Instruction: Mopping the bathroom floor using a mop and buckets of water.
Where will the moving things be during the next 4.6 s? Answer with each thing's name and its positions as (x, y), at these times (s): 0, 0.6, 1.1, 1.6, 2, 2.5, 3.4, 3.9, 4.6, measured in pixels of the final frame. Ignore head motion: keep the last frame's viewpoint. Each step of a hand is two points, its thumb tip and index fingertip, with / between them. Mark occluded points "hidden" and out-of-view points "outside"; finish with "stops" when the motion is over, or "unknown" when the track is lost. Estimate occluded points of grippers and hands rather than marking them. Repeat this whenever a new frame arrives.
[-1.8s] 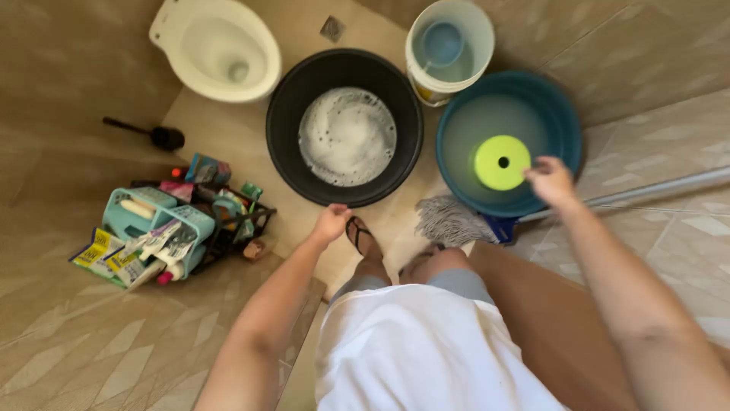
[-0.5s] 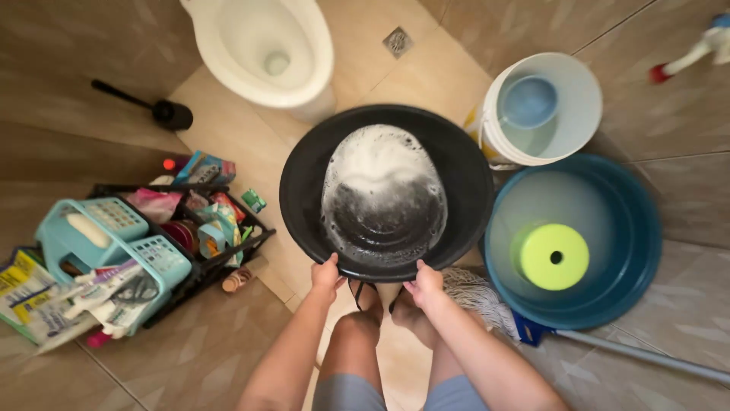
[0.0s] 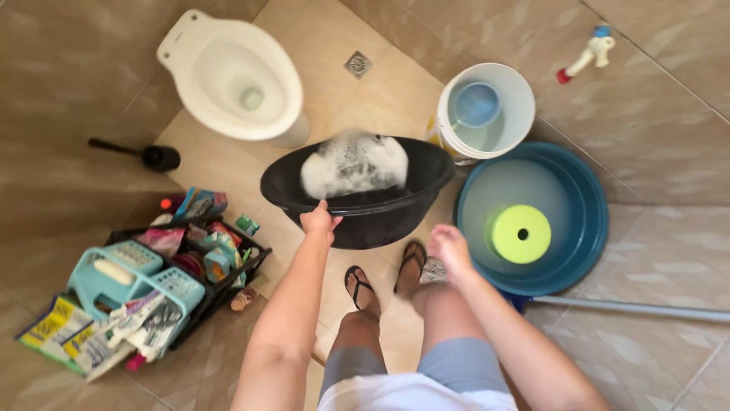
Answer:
black plastic basin: (358, 190) (384, 172) (400, 160) (401, 146) (401, 143) (387, 158) (358, 176) stops
light blue water dipper: (476, 106) (476, 106) (476, 106) (475, 117) (484, 110) (470, 106) (413, 134) (375, 169) (494, 106)
left hand: (323, 198)/(321, 205) (378, 187)/(370, 195) (397, 164)/(389, 176) (399, 187)/(385, 184) (401, 187)/(386, 186) (393, 211)/(380, 209) (357, 257)/(347, 249) (347, 283)/(346, 278) (390, 244)/(385, 240)
right hand: (436, 235)/(434, 228) (587, 73)/(593, 60) (600, 81)/(622, 50) (444, 148)/(448, 151) (458, 142)/(466, 144) (463, 146)/(465, 146) (411, 155)/(407, 160) (395, 202)/(391, 193) (487, 143)/(492, 140)

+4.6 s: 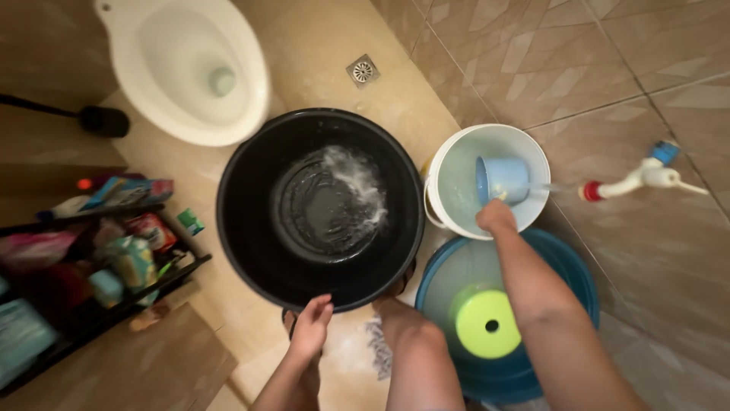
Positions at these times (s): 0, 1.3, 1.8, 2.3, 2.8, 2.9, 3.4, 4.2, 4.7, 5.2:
black plastic basin: (321, 210) (321, 210) (321, 210) (321, 210) (321, 210) (324, 208) (324, 205) (278, 277) (292, 252) (323, 225)
light blue water dipper: (502, 180) (425, 203) (416, 166) (321, 199) (507, 190) (499, 186) (469, 172) (467, 269) (462, 281) (421, 225)
left hand: (331, 307)/(330, 298) (382, 236)/(391, 265) (249, 318)/(251, 326) (276, 325)/(267, 337) (286, 301)/(280, 304) (288, 294)/(290, 300) (280, 286)/(284, 289) (291, 261)/(293, 275) (321, 295)/(319, 306) (294, 277)/(282, 276)
right hand: (484, 213)/(491, 209) (421, 285)/(420, 272) (389, 189)/(394, 195) (346, 270)/(342, 243) (490, 234)/(502, 217) (497, 220)/(504, 212) (485, 199)/(480, 200) (483, 319)/(473, 312) (480, 329)/(471, 322) (421, 249)/(431, 248)

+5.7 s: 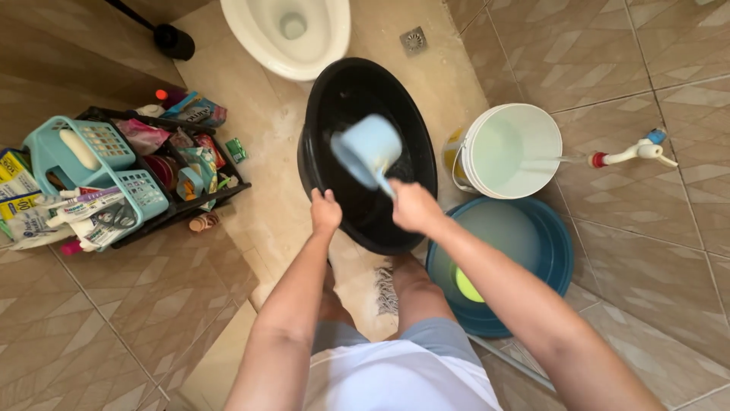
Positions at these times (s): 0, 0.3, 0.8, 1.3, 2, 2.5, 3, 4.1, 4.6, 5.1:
black plastic basin: (367, 156) (368, 156) (389, 146) (379, 147) (372, 162) (373, 158) (382, 163) (415, 99) (351, 186) (324, 199)
light blue water dipper: (367, 150) (406, 199) (514, 160) (485, 136) (447, 138) (360, 161) (490, 177) (483, 198) (448, 235) (446, 277)
left hand: (329, 189)/(321, 191) (325, 193)/(319, 195) (332, 194)/(327, 196) (314, 214)/(308, 217) (318, 212)/(304, 203) (317, 205)/(315, 194) (344, 211)/(333, 207) (397, 201)/(387, 213) (301, 212)/(289, 192) (270, 236)/(262, 232)
right hand: (397, 201)/(389, 187) (435, 251)/(424, 230) (502, 190)/(509, 183) (479, 162)/(476, 161) (458, 169)/(453, 168) (390, 193)/(382, 179) (484, 237)/(487, 219) (474, 245)/(478, 226) (443, 278)/(448, 259) (424, 321)/(432, 307)

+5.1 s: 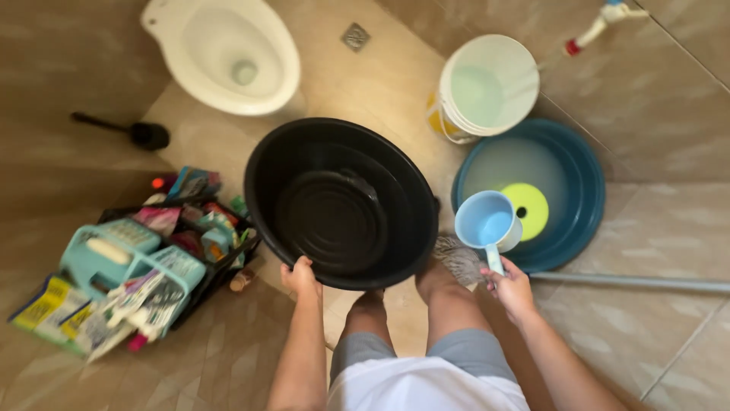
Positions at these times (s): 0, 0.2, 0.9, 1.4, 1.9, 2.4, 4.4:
black plastic basin: (341, 203) (342, 182) (355, 148) stops
light blue water dipper: (488, 223) (491, 251) (503, 297) (520, 335) (505, 329) (517, 293) (472, 76)
string mop with long metal handle: (616, 281) (616, 281) (616, 281) (708, 278) (595, 211) (421, 339) hidden
left hand: (307, 261)/(297, 261) (323, 245)/(310, 239) (557, 244)/(547, 224) outside (630, 243)/(616, 248) (458, 303)/(447, 329) unknown
right hand: (487, 273)/(488, 257) (494, 306)/(496, 287) (474, 337)/(479, 331) (479, 374)/(486, 368) (470, 361)/(475, 355) (499, 332)/(501, 331) (480, 103)/(484, 102)

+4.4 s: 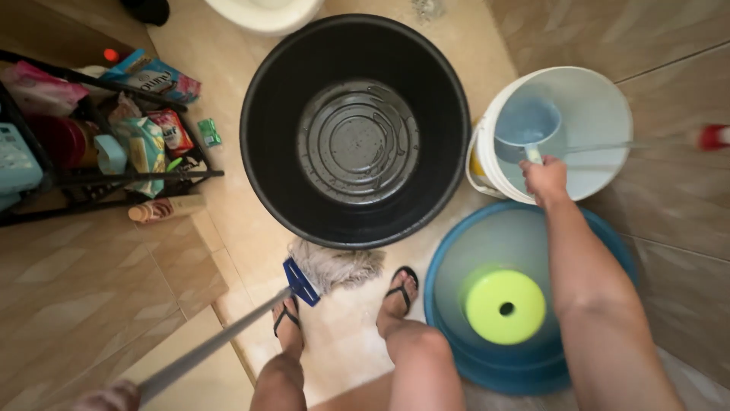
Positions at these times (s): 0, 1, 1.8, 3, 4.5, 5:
light blue water dipper: (528, 126) outside (365, 404) (407, 349) (558, 215) (561, 148)
string mop with long metal handle: hidden outside outside (60, 339) (82, 281) (198, 310)
right hand: (520, 162)/(526, 164) outside outside outside/(414, 410) (509, 277)/(524, 276) (542, 181)/(545, 180)

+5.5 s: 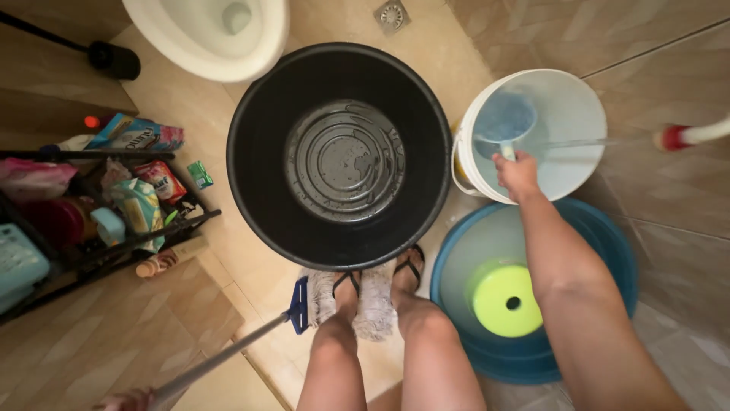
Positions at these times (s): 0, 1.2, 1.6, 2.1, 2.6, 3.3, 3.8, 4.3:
light blue water dipper: (505, 120) (393, 390) (392, 352) (422, 333) (459, 345) (545, 201) (515, 154) (537, 128)
right hand: (492, 157)/(497, 158) outside outside outside/(449, 402) outside/(480, 398) (508, 262)/(530, 251) (496, 182)/(501, 180) (523, 193)/(529, 193)

